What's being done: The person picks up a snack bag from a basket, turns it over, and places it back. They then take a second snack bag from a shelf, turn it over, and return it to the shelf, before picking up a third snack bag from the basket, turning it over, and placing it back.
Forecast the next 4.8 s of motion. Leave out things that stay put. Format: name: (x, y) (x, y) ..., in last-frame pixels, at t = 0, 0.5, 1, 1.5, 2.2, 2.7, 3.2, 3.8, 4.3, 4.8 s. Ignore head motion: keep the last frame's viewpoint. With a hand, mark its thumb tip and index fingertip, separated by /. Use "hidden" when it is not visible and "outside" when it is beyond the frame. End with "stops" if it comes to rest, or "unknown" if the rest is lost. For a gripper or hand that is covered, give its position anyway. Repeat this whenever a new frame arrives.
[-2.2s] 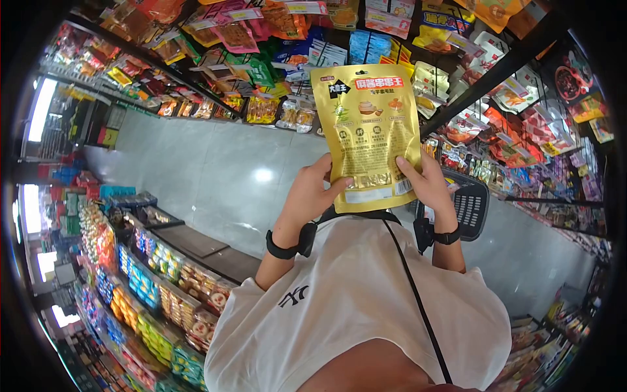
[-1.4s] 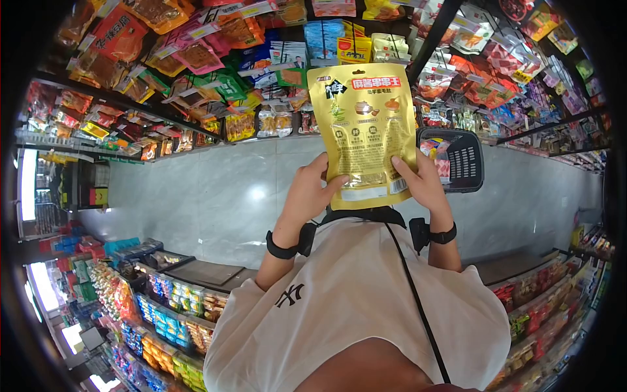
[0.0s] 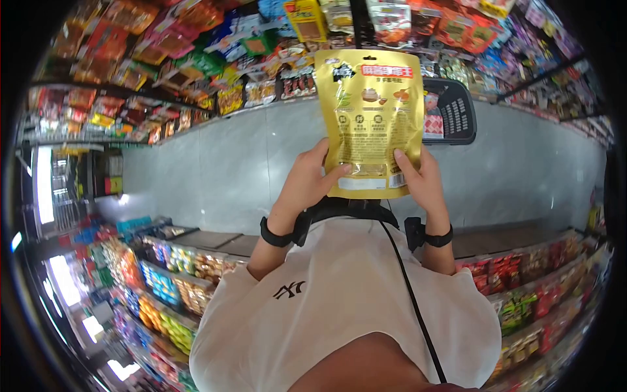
gold snack bag: (371, 123) (283, 124) (242, 125) (246, 87) (252, 39) (212, 27) (211, 37) (228, 18) (220, 12) (215, 13)
left hand: (348, 168)/(340, 146) (268, 170)/(261, 150) (234, 166)/(229, 150) (234, 125)/(230, 113) (235, 71)/(233, 65) (203, 65)/(204, 52) (199, 47)/(194, 37) (213, 29)/(208, 21) (205, 30)/(199, 20) (195, 34)/(195, 16)
right hand: (397, 152)/(397, 143) (314, 150)/(320, 139) (268, 145)/(277, 135) (274, 106)/(281, 98) (273, 54)/(290, 31) (218, 44)/(220, 41) (215, 37)/(221, 36) (231, 12)/(236, 14) (224, 6)/(229, 8) (226, 10)/(232, 7)

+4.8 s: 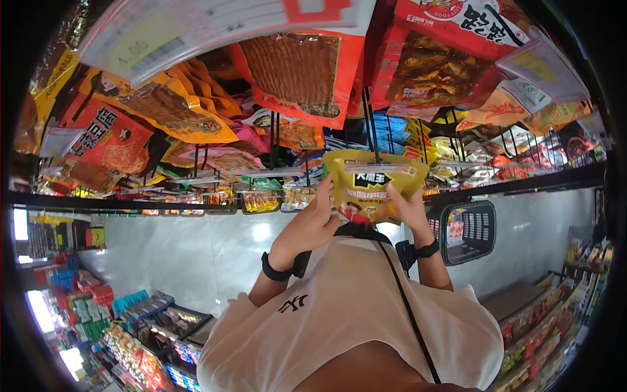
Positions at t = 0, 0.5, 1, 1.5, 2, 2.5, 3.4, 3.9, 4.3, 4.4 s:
gold snack bag: (373, 186) (366, 184) (363, 128) (362, 133) (362, 133) (362, 133) (362, 133) (362, 133) hidden hidden
left hand: (336, 217)/(331, 173) (330, 208)/(325, 161) (328, 206)/(332, 174) (395, 283)/(401, 267) (426, 360)/(431, 353) (417, 385)/(416, 383) (429, 369)/(423, 369) (443, 368)/(438, 368) (478, 363)/(476, 361) (486, 365)/(484, 363)
right hand: (388, 187)/(389, 174) (386, 176)/(387, 168) (371, 122)/(375, 131) (448, 288)/(452, 276) outside/(429, 386) outside outside/(390, 391) outside outside outside

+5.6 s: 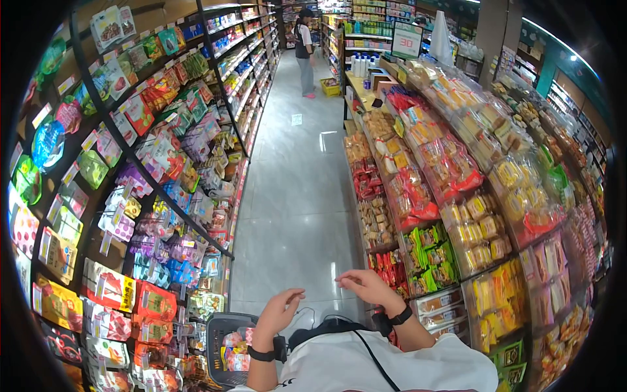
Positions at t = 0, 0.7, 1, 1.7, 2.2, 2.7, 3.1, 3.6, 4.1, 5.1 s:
left hand: (298, 298)/(303, 292) (232, 231)/(236, 227) (214, 225)/(217, 222) (220, 186)/(221, 186) (203, 235)/(202, 237) (198, 305)/(196, 306) (188, 330)/(187, 333) (211, 347)/(214, 351) (269, 379)/(266, 381) (243, 386)/(255, 384)
right hand: (342, 282)/(338, 280) (275, 212)/(273, 213) (259, 197)/(259, 199) (254, 155)/(253, 158) (200, 199)/(201, 203) (178, 270)/(181, 274) (168, 307)/(171, 309) (189, 333)/(193, 336) (241, 351)/(244, 353) (191, 356)/(194, 354)

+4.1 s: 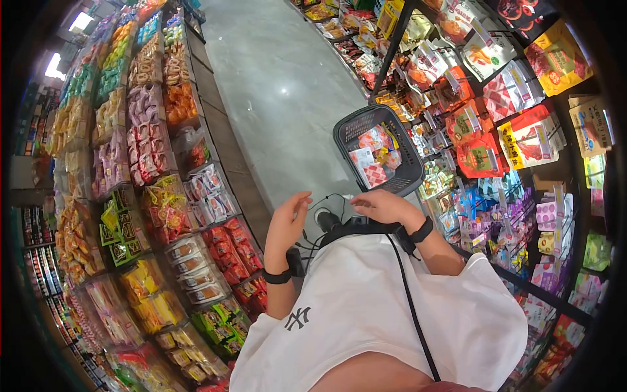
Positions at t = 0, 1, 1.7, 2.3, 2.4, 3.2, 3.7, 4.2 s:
pink and white snack bag: (374, 138) (374, 138) (374, 138) (374, 138) (374, 138) (375, 137) (386, 133) (408, 151)
left hand: (306, 202)/(310, 193) (340, 150)/(333, 156) (344, 117)/(331, 126) (338, 152)/(325, 163) (339, 157)/(331, 166) (340, 159)/(330, 167) (332, 159)/(325, 162) (336, 155)/(325, 156)
right hand: (357, 209)/(355, 204) (414, 137)/(414, 140) (414, 122)/(413, 124) (387, 145)/(386, 148) (383, 148)/(384, 152) (373, 143)/(377, 144) (382, 139)/(385, 137) (397, 178)/(408, 169)

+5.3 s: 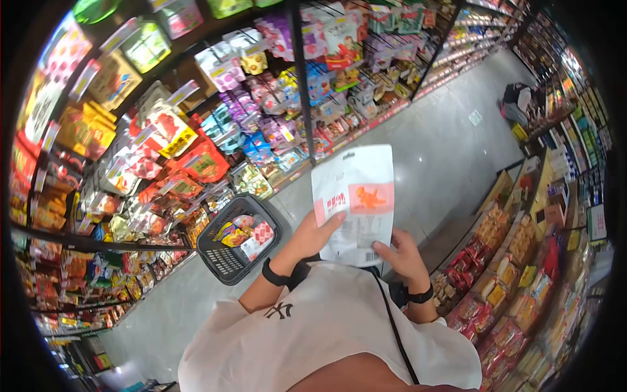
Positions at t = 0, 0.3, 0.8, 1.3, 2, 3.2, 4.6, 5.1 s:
pink and white snack bag: (354, 205) (405, 134) (425, 88) (446, 65) (469, 48) (470, 32) (444, 75) (396, 93)
left hand: (342, 216)/(344, 208) (381, 171)/(381, 161) (402, 126)/(403, 117) (427, 97)/(424, 92) (457, 68)/(453, 67) (466, 49)/(460, 48) (451, 100)/(439, 98) (405, 112)/(375, 131)
right hand: (375, 241)/(372, 228) (408, 182)/(406, 177) (425, 134)/(422, 136) (445, 101)/(442, 104) (469, 76)/(466, 78) (473, 50)/(470, 52) (434, 95)/(414, 87) (396, 114)/(384, 123)

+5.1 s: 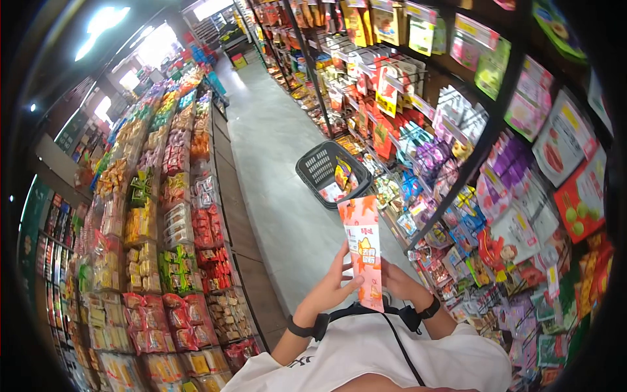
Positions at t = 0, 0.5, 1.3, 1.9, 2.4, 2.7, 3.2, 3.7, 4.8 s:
pink and white snack bag: (364, 253) (305, 214) (249, 174) (257, 132) (256, 124) (247, 132) (245, 135) (235, 130) (228, 134)
left hand: (365, 281)/(346, 243) (296, 237)/(282, 198) (244, 187)/(239, 172) (248, 142)/(248, 128) (222, 105)/(228, 94) (159, 91)/(163, 83) (169, 101)/(166, 99) (220, 133)/(231, 121) (216, 138)/(221, 133)
right hand: (373, 278)/(361, 260) (312, 231)/(304, 228) (252, 175)/(256, 180) (254, 136)/(259, 133) (250, 130)/(256, 129) (240, 139)/(246, 139) (238, 141)/(244, 141) (234, 138)/(238, 141) (223, 143)/(235, 135)

